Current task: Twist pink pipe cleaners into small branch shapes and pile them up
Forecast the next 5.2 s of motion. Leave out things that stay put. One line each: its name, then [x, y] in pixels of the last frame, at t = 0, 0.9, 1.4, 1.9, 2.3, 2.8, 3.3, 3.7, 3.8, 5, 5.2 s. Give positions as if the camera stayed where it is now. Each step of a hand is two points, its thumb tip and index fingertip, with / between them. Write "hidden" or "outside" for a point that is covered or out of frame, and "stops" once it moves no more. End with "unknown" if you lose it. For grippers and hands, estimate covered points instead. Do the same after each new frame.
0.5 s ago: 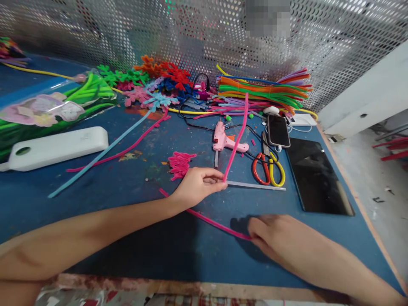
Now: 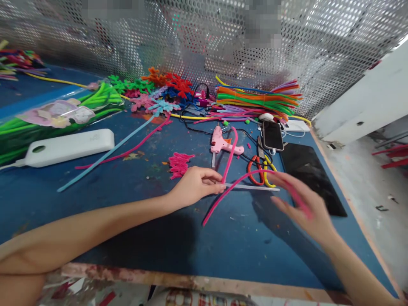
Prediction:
pink pipe cleaner: [233, 149] [282, 184] [238, 91] [191, 120] stops
pink pipe cleaner: [254, 173] [270, 154] [292, 156] [307, 160] [261, 162] [246, 159] [236, 163] [232, 161] [227, 161] [213, 157] [213, 156]
translucent glue stick: [252, 187] [238, 192] [238, 183] [235, 185] [235, 194] [230, 188] [225, 194] hidden hidden [248, 188] [250, 186]
left hand: [226, 189]/[223, 185] [218, 195]/[224, 196] [179, 132]/[182, 132] [195, 177]/[206, 160] [223, 189]/[227, 189] [224, 193]/[228, 189] [224, 197]/[222, 195] [223, 198]/[223, 196] [223, 199]/[224, 196] [217, 180]/[216, 181] [217, 187]/[219, 181]
right hand: [277, 200]/[277, 176] [238, 200]/[233, 193] [250, 185]/[245, 186] [244, 191]/[240, 190] [236, 205]/[232, 194] [234, 195]/[225, 184] [229, 198]/[220, 191] [228, 196]/[215, 184] [227, 196]/[215, 183] [237, 193]/[226, 190] [237, 192]/[227, 189]

